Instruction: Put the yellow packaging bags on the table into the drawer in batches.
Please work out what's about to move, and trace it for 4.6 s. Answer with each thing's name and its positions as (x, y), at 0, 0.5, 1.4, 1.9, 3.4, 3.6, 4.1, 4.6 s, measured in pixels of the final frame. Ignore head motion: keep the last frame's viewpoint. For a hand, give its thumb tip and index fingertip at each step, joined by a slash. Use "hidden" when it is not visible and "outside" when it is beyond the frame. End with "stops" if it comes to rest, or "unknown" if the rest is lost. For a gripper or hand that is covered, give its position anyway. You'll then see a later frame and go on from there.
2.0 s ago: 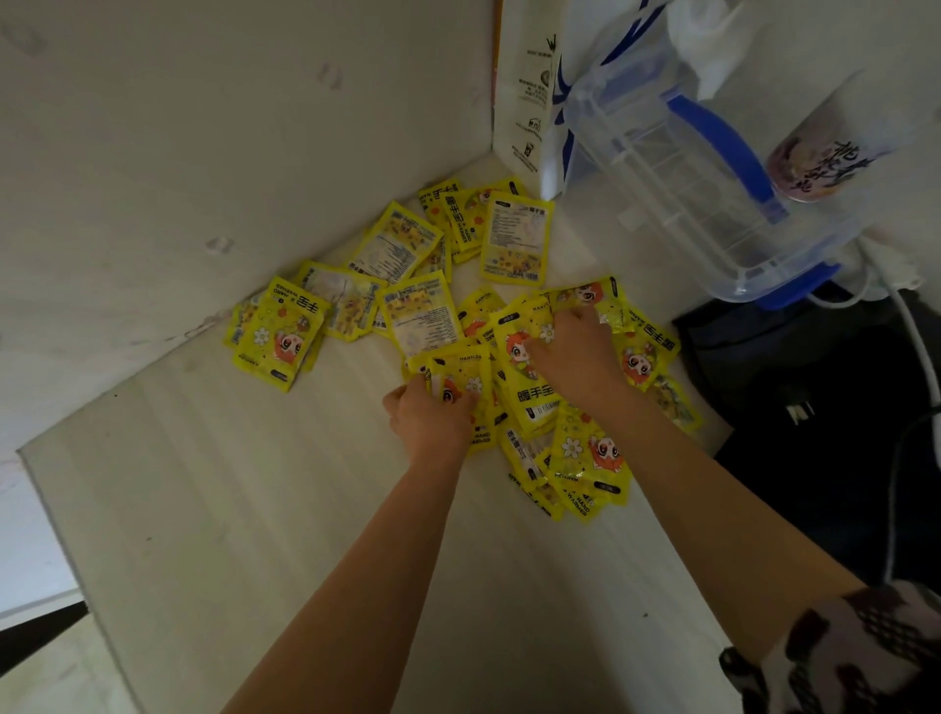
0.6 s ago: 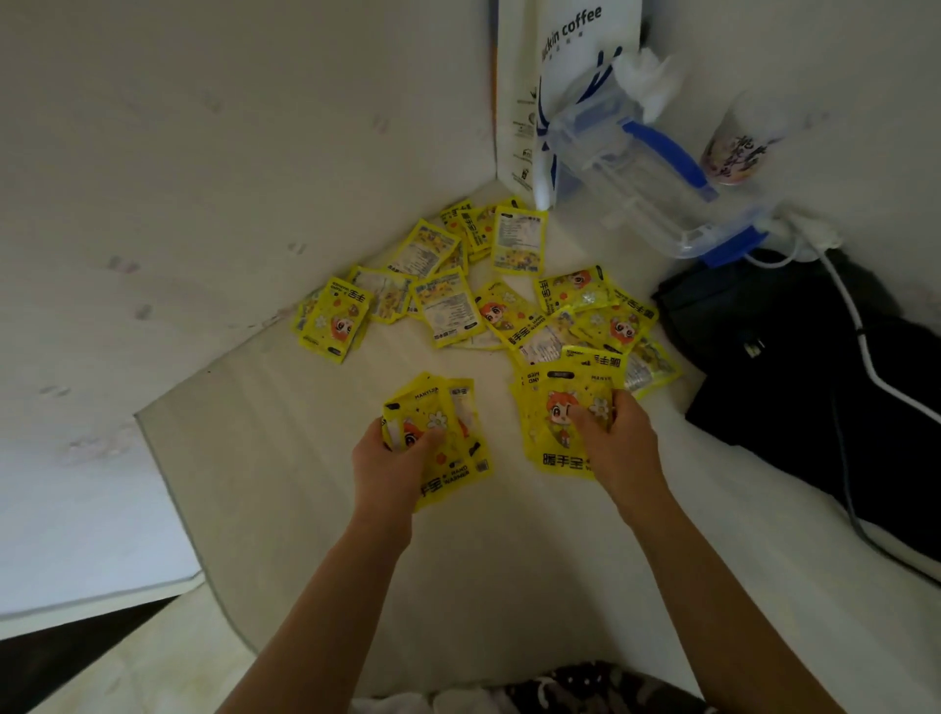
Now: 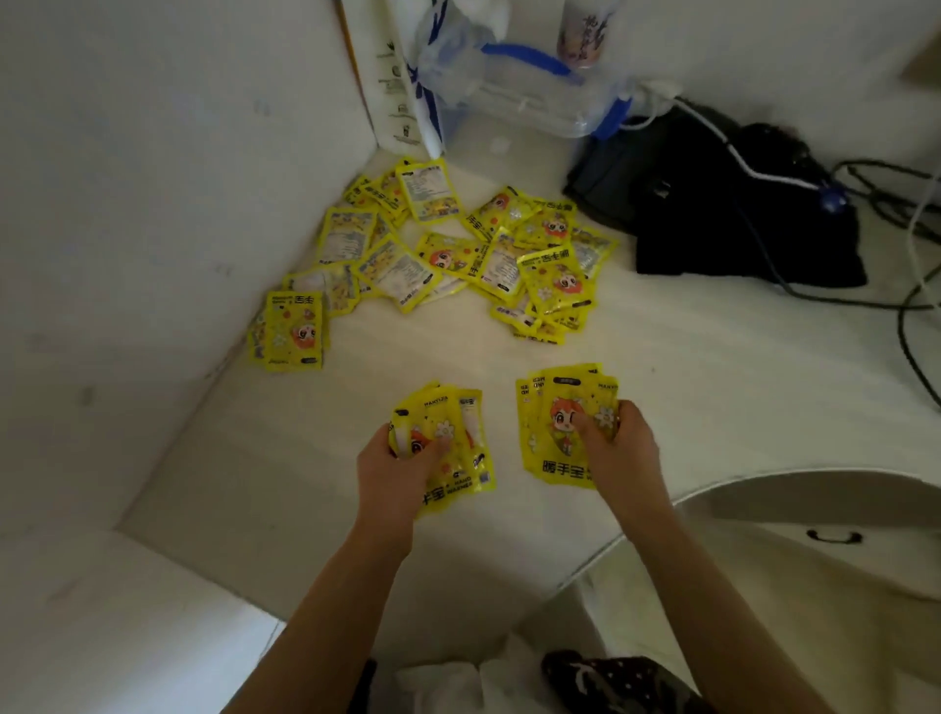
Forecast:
first bunch of yellow packets: (443, 442) (572, 541) outside outside outside outside outside outside
second bunch of yellow packets: (566, 424) (696, 618) outside outside outside outside outside outside
left hand: (448, 440)/(435, 430) (588, 557)/(579, 530) outside outside outside outside outside outside
right hand: (575, 405)/(590, 416) (723, 620)/(725, 615) outside outside outside outside outside outside

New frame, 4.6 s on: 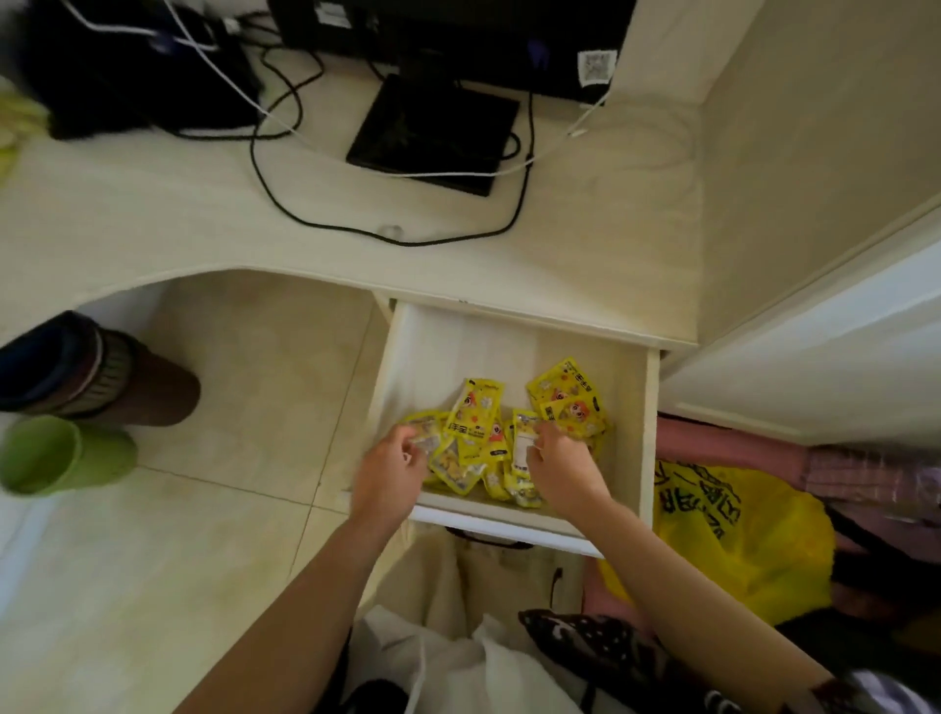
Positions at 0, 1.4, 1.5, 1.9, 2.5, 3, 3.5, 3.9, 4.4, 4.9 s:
left hand: (420, 445)/(418, 433) outside outside outside outside outside outside outside outside outside
right hand: (534, 442)/(534, 421) (12, 383)/(31, 372) outside/(17, 349) outside outside outside outside outside outside outside

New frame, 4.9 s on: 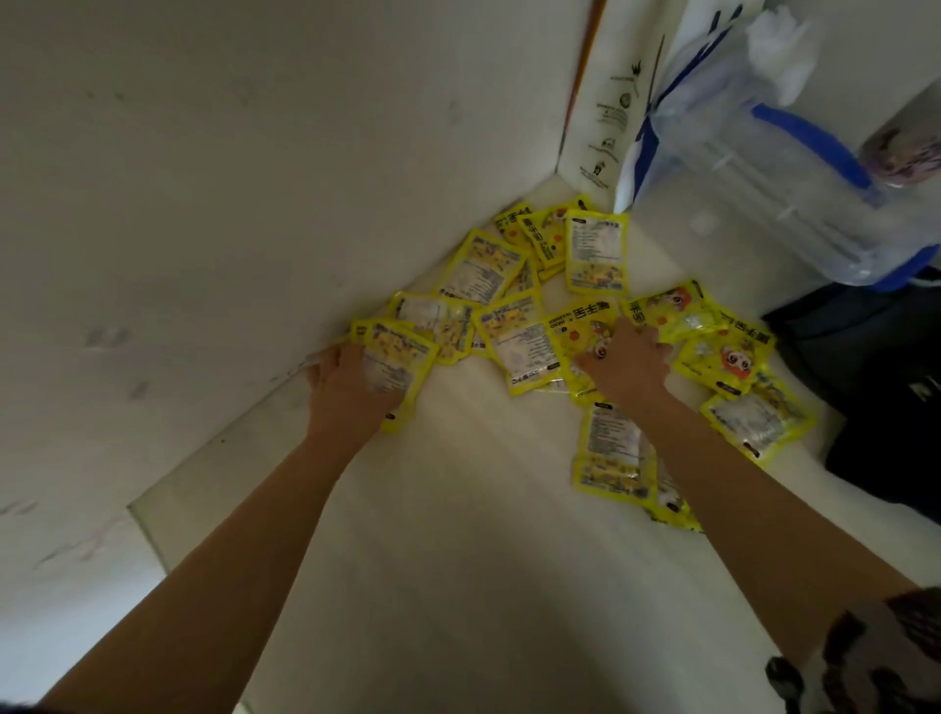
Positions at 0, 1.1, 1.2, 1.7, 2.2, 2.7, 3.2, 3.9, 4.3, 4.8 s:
third bunch of yellow packets: (393, 368) (374, 371) (381, 366) (405, 355) (375, 445) (395, 587) outside outside outside outside
fourth bunch of yellow packets: (587, 345) (583, 357) (568, 349) (512, 341) (549, 376) (580, 630) outside outside hidden hidden
left hand: (406, 395)/(360, 365) (360, 398)/(347, 382) (364, 388)/(348, 365) (389, 373)/(371, 346) (383, 443)/(371, 433) (417, 582)/(410, 551) outside outside outside outside
right hand: (574, 357)/(616, 335) (564, 360)/(585, 355) (549, 354)/(568, 350) (500, 336)/(517, 343) (536, 370)/(558, 370) (561, 610)/(585, 585) outside outside unknown

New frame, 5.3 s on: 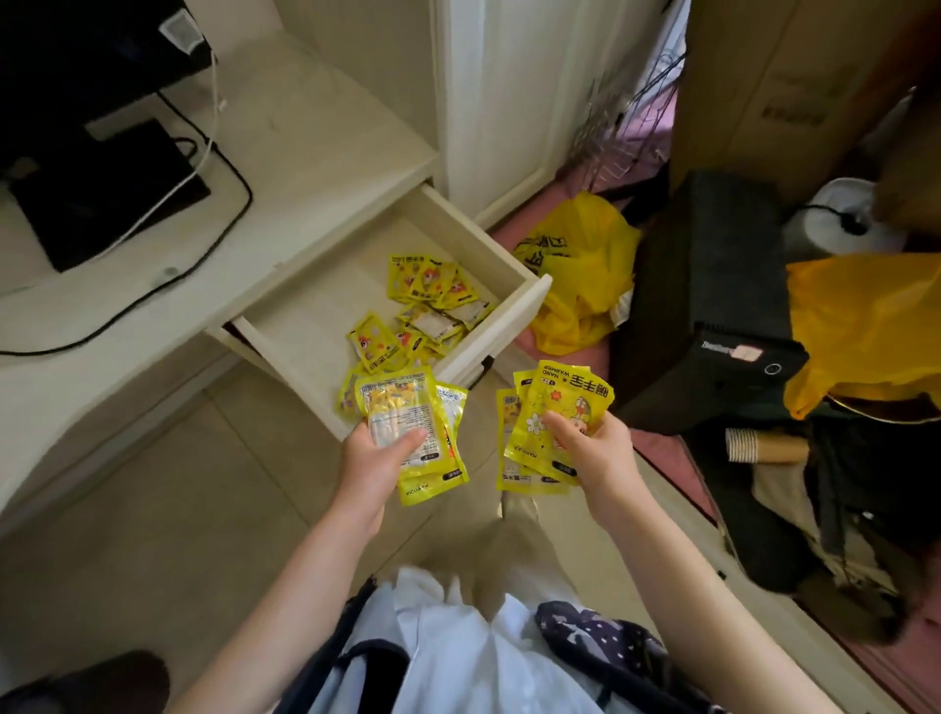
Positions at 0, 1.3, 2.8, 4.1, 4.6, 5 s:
third bunch of yellow packets: (412, 431) (323, 308) (318, 328) hidden hidden hidden
fourth bunch of yellow packets: (551, 425) (384, 269) (380, 275) hidden hidden hidden
left hand: (425, 433)/(412, 417) (342, 322)/(333, 337) (300, 514)/(289, 510) outside outside outside
right hand: (546, 412)/(549, 403) (378, 283)/(389, 284) (336, 389)/(323, 391) outside outside outside

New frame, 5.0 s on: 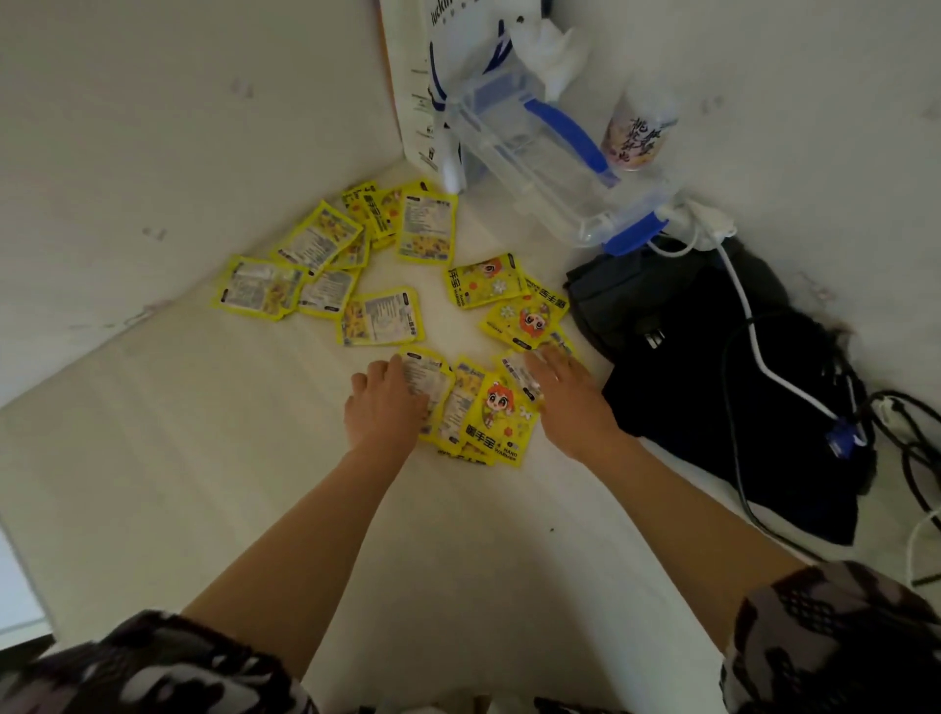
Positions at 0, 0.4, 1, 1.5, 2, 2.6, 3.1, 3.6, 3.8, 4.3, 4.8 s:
fifth bunch of yellow packets: (423, 390) (402, 420) (430, 408) (452, 401) (420, 419) (464, 274) (469, 324) (470, 376) (469, 409) (435, 525) outside
sixth bunch of yellow packets: (529, 371) (537, 404) (511, 419) (501, 444) (535, 435) (528, 308) (537, 332) (561, 373) (574, 410) (551, 571) outside
left hand: (419, 393)/(394, 357) (408, 428)/(380, 392) (438, 408)/(415, 385) (459, 410)/(432, 389) (434, 413)/(395, 394) (469, 277)/(450, 267) (465, 324)/(456, 315) (475, 379)/(467, 361) (479, 416)/(470, 394) (435, 531)/(436, 505) outside/(474, 692)
right hand: (549, 408)/(529, 352) (549, 436)/(545, 379) (521, 425)/(526, 404) (514, 457)/(496, 430) (530, 444)/(540, 419) (530, 295)/(543, 310) (550, 320)/(558, 323) (578, 358)/(583, 351) (595, 395)/(592, 394) (580, 559)/(579, 557) outside

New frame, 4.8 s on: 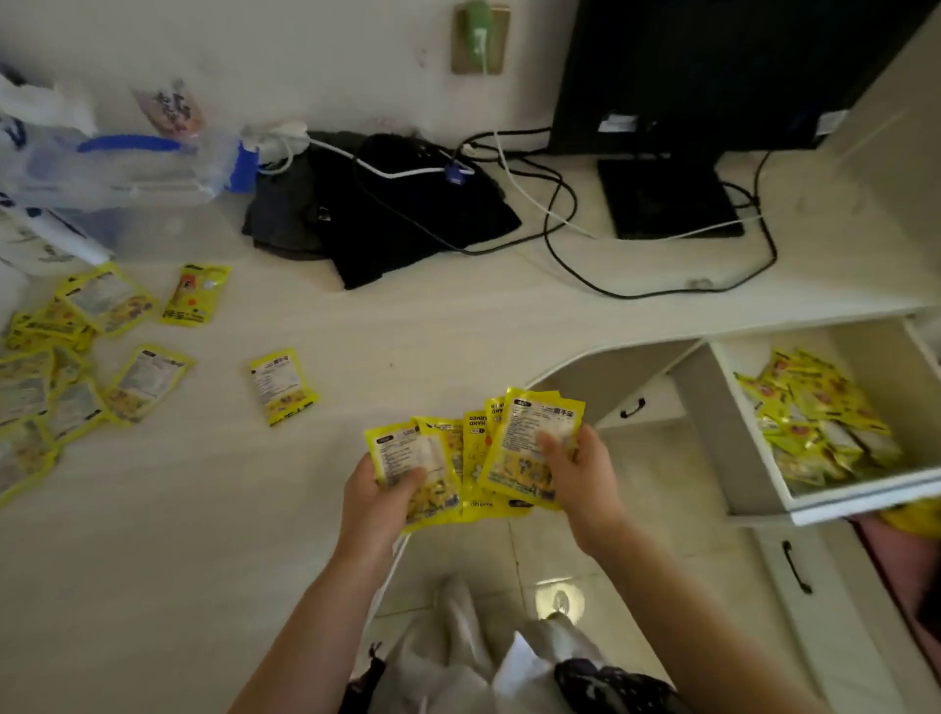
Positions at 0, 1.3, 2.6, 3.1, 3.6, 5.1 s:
fifth bunch of yellow packets: (418, 470) (927, 607) (844, 420) (756, 370) stops
sixth bunch of yellow packets: (525, 448) outside (899, 408) (800, 366) (795, 359) (795, 359)
left hand: (422, 472)/(413, 451) outside/(935, 589) (864, 419)/(845, 413) (772, 376)/(737, 366) (787, 416)/(770, 404) (729, 653)/(705, 630)
right hand: (538, 433)/(539, 429) outside (927, 395)/(908, 399) (833, 370)/(822, 373) (893, 399)/(903, 396) (785, 532)/(760, 523)

